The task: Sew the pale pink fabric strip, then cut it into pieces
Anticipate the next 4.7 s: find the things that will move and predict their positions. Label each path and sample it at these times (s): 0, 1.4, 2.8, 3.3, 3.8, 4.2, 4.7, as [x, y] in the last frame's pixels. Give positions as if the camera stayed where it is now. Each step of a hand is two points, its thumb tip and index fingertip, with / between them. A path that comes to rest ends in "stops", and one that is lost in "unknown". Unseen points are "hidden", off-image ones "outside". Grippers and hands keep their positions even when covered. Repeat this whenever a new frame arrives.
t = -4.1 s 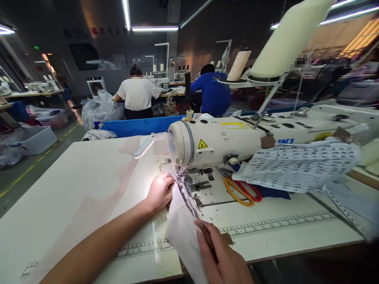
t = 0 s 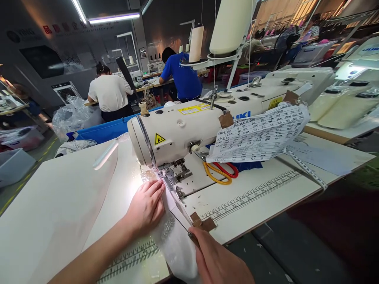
pale pink fabric strip: [172, 225] [169, 213] [166, 200] [157, 183] [148, 176] [143, 171] [141, 168]
wooden-handled awl: [191, 235] [180, 217] [202, 222] [203, 222] [204, 222] [195, 219] [168, 209]
left hand: [161, 199]/[168, 186] [162, 201]/[167, 189] [165, 207]/[169, 191] [167, 207]/[170, 193] [168, 207]/[171, 194] [167, 204]/[170, 192] [162, 195]/[163, 197]
right hand: [204, 246]/[188, 230] [191, 224]/[179, 216] [208, 229]/[199, 219] [208, 228]/[199, 218] [206, 227]/[198, 216] [195, 222]/[186, 208] [170, 210]/[163, 203]

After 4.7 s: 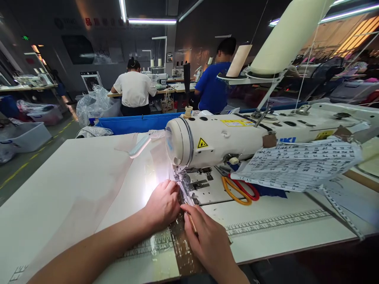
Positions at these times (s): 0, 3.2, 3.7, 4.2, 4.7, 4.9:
pale pink fabric strip: [161, 167] [153, 153] [137, 196] [143, 210] [165, 206] [161, 205]
red and yellow handled scissors: [237, 188] [216, 184] [236, 223] [235, 228] [219, 199] [228, 204]
wooden-handled awl: [187, 213] hidden [222, 175] stops
left hand: [179, 198]/[178, 201] [161, 161]/[163, 163] [139, 227]/[140, 231] [149, 207]/[155, 198] [169, 190]/[163, 190] [165, 193]/[161, 188]
right hand: [190, 215]/[181, 206] [213, 181]/[215, 183] [238, 233]/[246, 240] [237, 237]/[242, 238] [211, 203]/[207, 198] [176, 195]/[171, 194]

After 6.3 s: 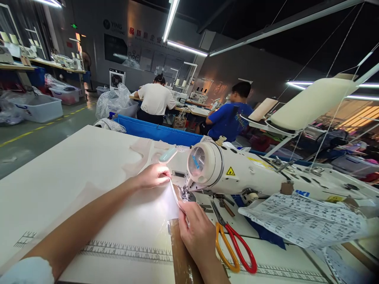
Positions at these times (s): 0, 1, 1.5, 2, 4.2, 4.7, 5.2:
pale pink fabric strip: [166, 202] [167, 202] [169, 205] [170, 202] [138, 210] [136, 231] [132, 263]
red and yellow handled scissors: [228, 237] [228, 237] [228, 237] [228, 237] outside outside outside
left hand: [167, 179]/[169, 181] [166, 182]/[169, 182] [163, 189]/[168, 191] [163, 188]/[171, 188] [140, 253]/[137, 243] unknown
right hand: [185, 210]/[177, 206] [284, 173]/[270, 150] [220, 135]/[222, 144] [217, 135]/[222, 144] outside/[191, 283] outside unknown

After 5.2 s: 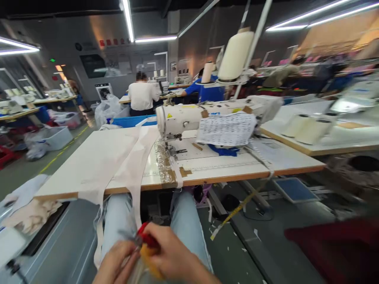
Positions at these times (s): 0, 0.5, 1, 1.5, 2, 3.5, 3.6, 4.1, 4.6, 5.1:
pale pink fabric strip: [135, 170] [133, 167] [134, 170] [135, 173] [137, 169] [142, 179] [143, 180] [143, 180] [144, 180] [145, 176]
red and yellow handled scissors: [143, 243] [167, 230] [158, 225] [161, 231] [165, 232] hidden [186, 242] [159, 229] [159, 231] [161, 233]
left hand: [140, 254]/[141, 259] [138, 214]/[140, 223] [134, 215]/[138, 227] [138, 217]/[140, 231] [144, 218]/[146, 232] [134, 215]/[137, 224] [136, 217]/[138, 226] [136, 220]/[140, 232] [138, 220]/[141, 232] [139, 219]/[142, 227]
right hand: [144, 257]/[145, 249] [158, 231]/[169, 236] [152, 232]/[165, 229] [156, 243]/[169, 230] [159, 241]/[171, 232] unknown

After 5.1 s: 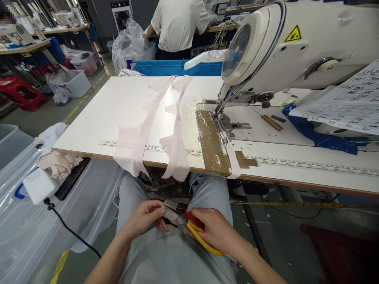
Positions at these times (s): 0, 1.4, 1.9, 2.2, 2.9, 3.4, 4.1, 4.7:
pale pink fabric strip: [177, 151] [171, 146] [171, 145] [172, 143] [176, 149] [169, 158] stops
red and yellow handled scissors: [194, 226] [203, 232] [201, 233] [201, 231] [230, 248] [222, 248] [213, 249] [193, 227]
left hand: [167, 205]/[168, 209] [174, 212]/[173, 221] [173, 209]/[174, 219] [174, 211]/[174, 222] [189, 135]/[187, 125] [181, 115]/[180, 124] [166, 209]/[166, 217] [163, 210]/[165, 219]
right hand: [185, 229]/[201, 227] [191, 235]/[208, 233] [190, 236]/[208, 233] [190, 236]/[207, 234] [214, 230]/[214, 237] unknown

